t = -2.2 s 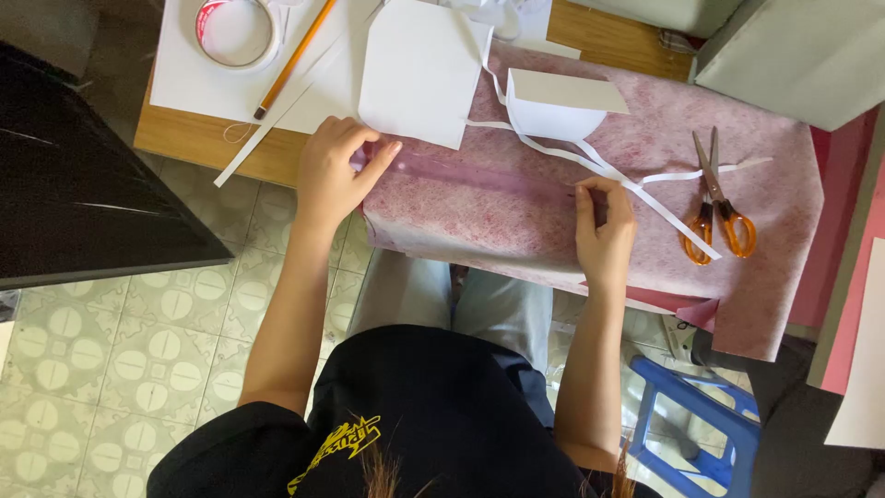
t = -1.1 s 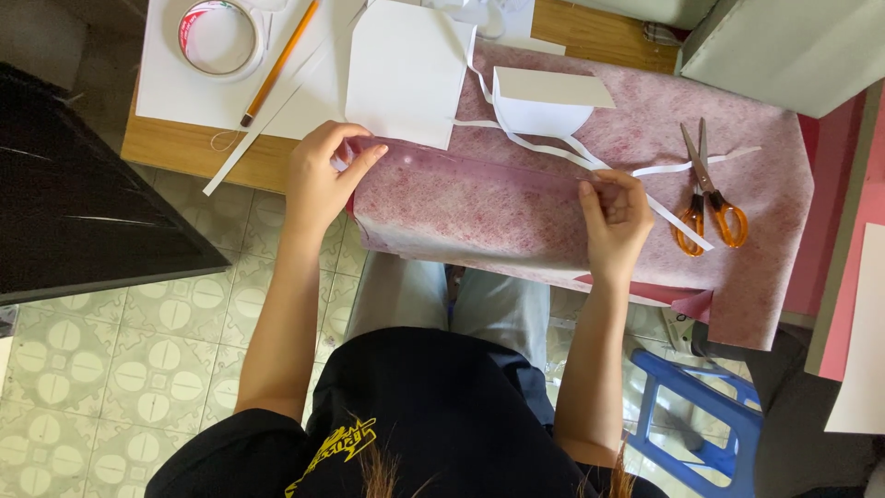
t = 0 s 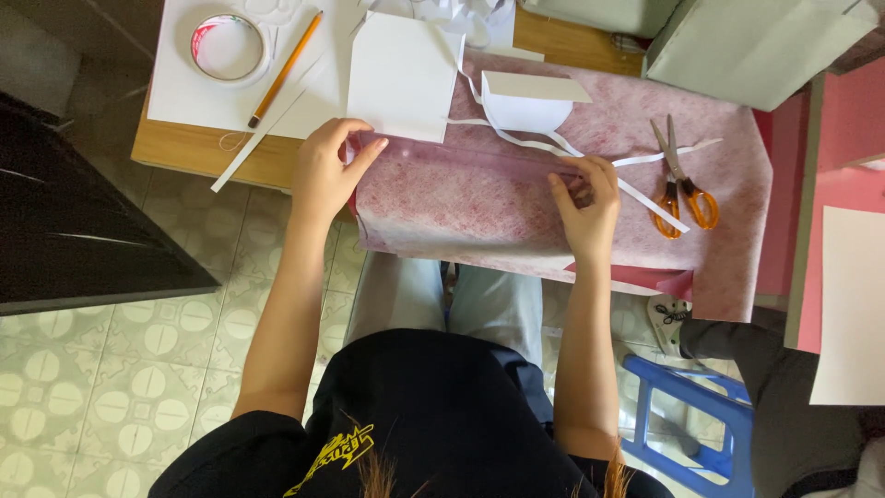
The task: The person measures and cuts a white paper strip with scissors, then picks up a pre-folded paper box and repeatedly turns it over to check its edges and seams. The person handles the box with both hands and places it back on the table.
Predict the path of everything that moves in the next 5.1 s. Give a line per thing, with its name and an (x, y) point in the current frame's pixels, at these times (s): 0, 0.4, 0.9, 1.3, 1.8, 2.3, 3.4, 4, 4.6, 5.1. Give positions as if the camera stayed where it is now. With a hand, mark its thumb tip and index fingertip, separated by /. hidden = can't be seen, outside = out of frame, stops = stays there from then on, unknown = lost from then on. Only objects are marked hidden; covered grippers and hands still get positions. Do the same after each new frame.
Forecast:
translucent pink ruler: (465, 158) (463, 159) (457, 171) (455, 175) (462, 171) (457, 178) (440, 294) (462, 311) (458, 306) (464, 303)
left hand: (384, 143)/(369, 132) (382, 141)/(366, 131) (380, 148)/(364, 138) (381, 151)/(369, 145) (378, 134)/(352, 142) (380, 151)/(368, 147) (400, 276)/(397, 264) (414, 255)/(420, 234) (415, 284)/(420, 271) (425, 293)/(427, 288)
right hand: (549, 177)/(561, 161) (545, 181)/(556, 167) (520, 201)/(550, 180) (527, 203)/(549, 186) (529, 193)/(564, 176) (524, 204)/(549, 190) (469, 322)/(485, 308) (493, 335)/(498, 337) (489, 330)/(490, 320) (490, 324)/(498, 333)

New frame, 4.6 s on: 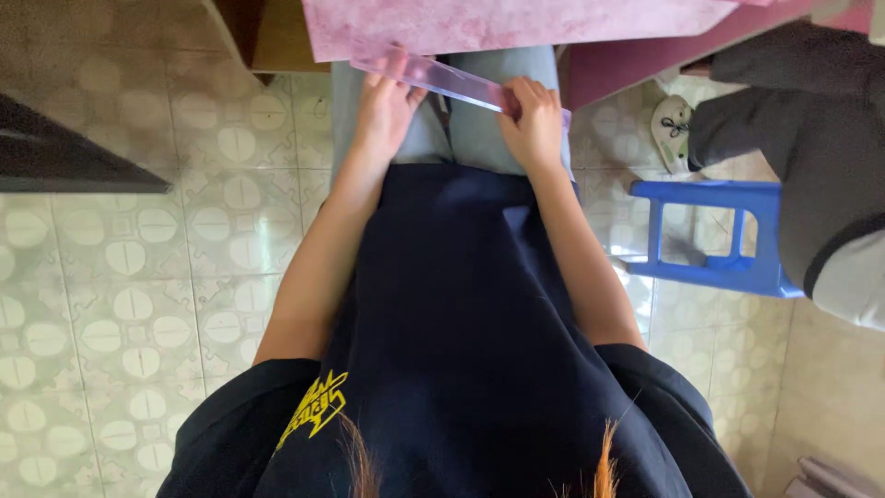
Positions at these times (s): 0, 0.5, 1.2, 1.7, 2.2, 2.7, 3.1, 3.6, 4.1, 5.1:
translucent pink ruler: (460, 86) (466, 83) (554, 3) (581, 10) outside (551, 4) (561, 20) outside outside outside
left hand: (400, 56)/(402, 48) (415, 72)/(416, 68) (409, 63)/(406, 72) (404, 67)/(412, 70) (399, 49)/(410, 46) (394, 45)/(411, 39) (396, 58)/(408, 45) (420, 62)/(423, 64) (413, 54)/(405, 67) (263, 2)/outside
right hand: (503, 110)/(504, 95) (504, 102)/(516, 111) (539, 79)/(521, 92) (538, 77)/(518, 114) (492, 102)/(497, 119) (491, 92)/(504, 109) (493, 101)/(503, 112) (510, 88)/(506, 105) (512, 69)/(506, 85) outside

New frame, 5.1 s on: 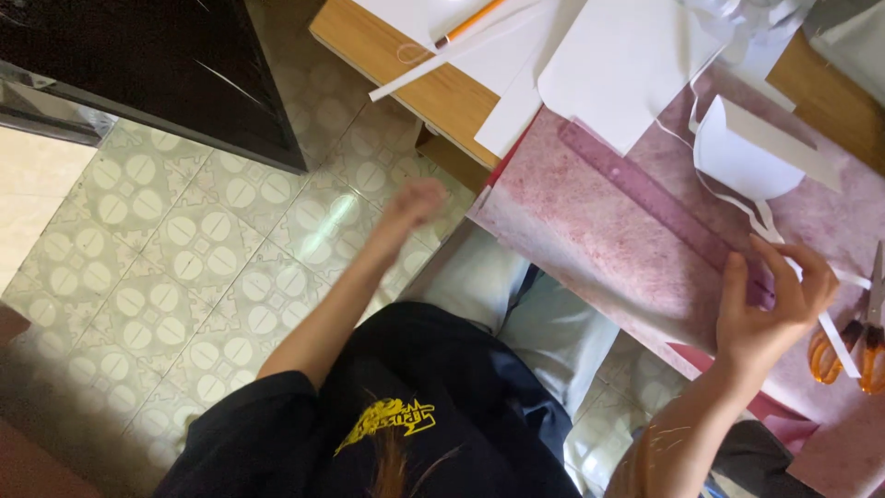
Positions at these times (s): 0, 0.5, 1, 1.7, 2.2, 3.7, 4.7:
desk drawer with metal knob: (440, 136) (440, 136) (437, 135) (421, 130) (421, 133) (386, 164) (410, 126)
left hand: (439, 202)/(440, 184) (429, 131)/(426, 122) (434, 131)/(435, 123) (430, 133)/(434, 124) (419, 145)/(421, 139) (369, 207)/(369, 203) (407, 157)/(409, 150)
right hand: (741, 252)/(754, 239) (776, 275)/(766, 267) (767, 267)/(765, 271) (768, 266)/(759, 264) (762, 268)/(758, 266) (759, 266)/(752, 263) (750, 270)/(752, 269)

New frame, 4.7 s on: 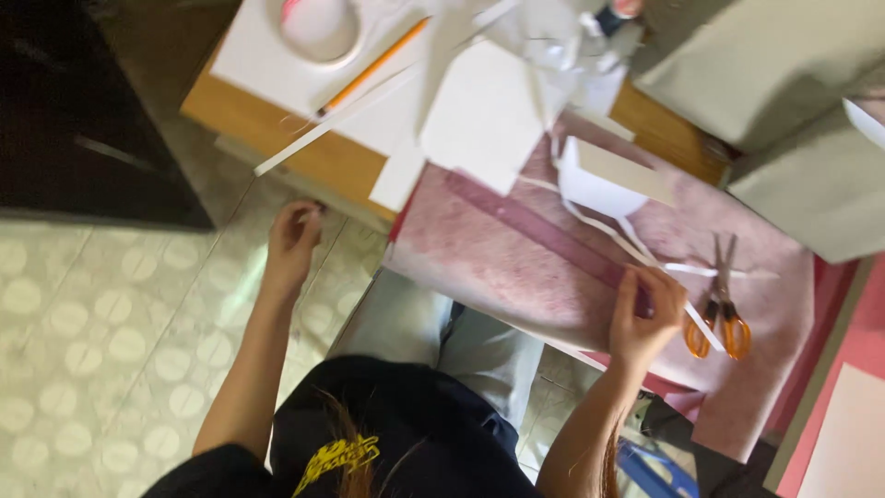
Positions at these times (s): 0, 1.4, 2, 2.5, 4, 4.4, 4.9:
translucent pink ruler: (550, 238) (542, 238) (542, 238) (542, 238) (548, 240) (551, 253) (571, 264)
orange-handled scissors: (719, 297) (719, 297) (719, 297) (722, 308) (762, 392) (726, 342) (748, 340)
left hand: (315, 214)/(316, 207) (322, 194)/(310, 175) (359, 253)/(371, 268) (530, 229)/(542, 216) (522, 231)/(521, 221) (520, 239)/(504, 226) (516, 231)/(524, 215)
right hand: (630, 274)/(631, 273) (641, 280)/(642, 273) (738, 333)/(757, 324) (716, 347)/(743, 331) (754, 395)/(812, 403) (709, 344)/(766, 348) (720, 339)/(774, 351)

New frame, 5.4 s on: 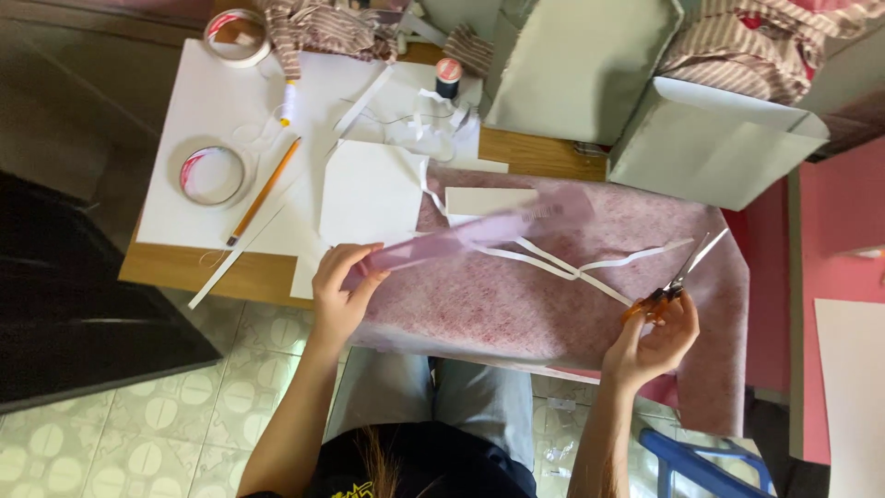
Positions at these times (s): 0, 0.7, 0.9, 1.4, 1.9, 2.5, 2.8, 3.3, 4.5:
translucent pink ruler: (470, 235) (433, 152) (429, 152) (415, 160) (422, 167) (511, 154) (493, 132) (526, 158) (467, 285)
orange-handled scissors: (673, 286) (655, 273) (648, 284) (647, 276) (653, 290) (684, 309) (678, 310) (669, 309) (650, 239)
left hand: (390, 267)/(377, 251) (371, 250)/(363, 229) (370, 250)/(364, 230) (370, 251)/(366, 233) (375, 254)/(371, 237) (440, 162)/(427, 147) (438, 129)/(431, 111) (462, 148)/(456, 131) (416, 297)/(424, 275)
right hand: (641, 307)/(686, 297) (629, 292)/(671, 283) (631, 299)/(663, 287) (626, 292)/(659, 284) (625, 292)/(673, 288) (657, 305)/(686, 302) (648, 301)/(670, 306) (636, 298)/(660, 310) (645, 263)/(661, 237)

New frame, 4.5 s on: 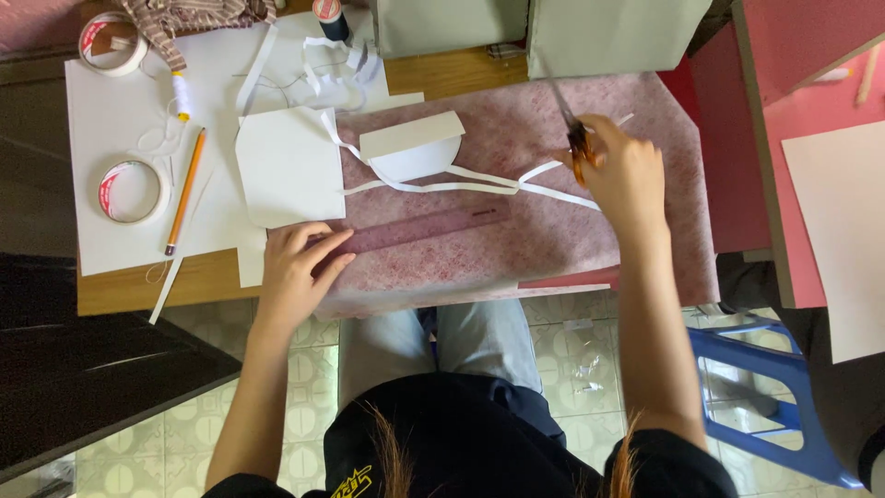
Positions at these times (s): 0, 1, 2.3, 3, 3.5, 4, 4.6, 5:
orange-handled scissors: (574, 130) (541, 116) (536, 102) stops
gray folded paper box with white interior: (613, 35) (613, 35) (523, 19) (411, 78) (414, 98) (399, 107) (382, 116) (384, 105)
left hand: (352, 256)/(352, 232) (355, 245)/(349, 229) (372, 138)/(300, 63) (327, 66)/outside (334, 56)/outside (264, 5)/(312, 9) (273, 21)/(308, 48) (291, 59)/(268, 17)
right hand: (570, 156)/(577, 123) (563, 134)/(544, 91) (576, 25)/(601, 42) (541, 36)/outside (557, 65)/(517, 1) (537, 79)/(514, 10) (516, 86)/(474, 12) (510, 64)/(456, 24)

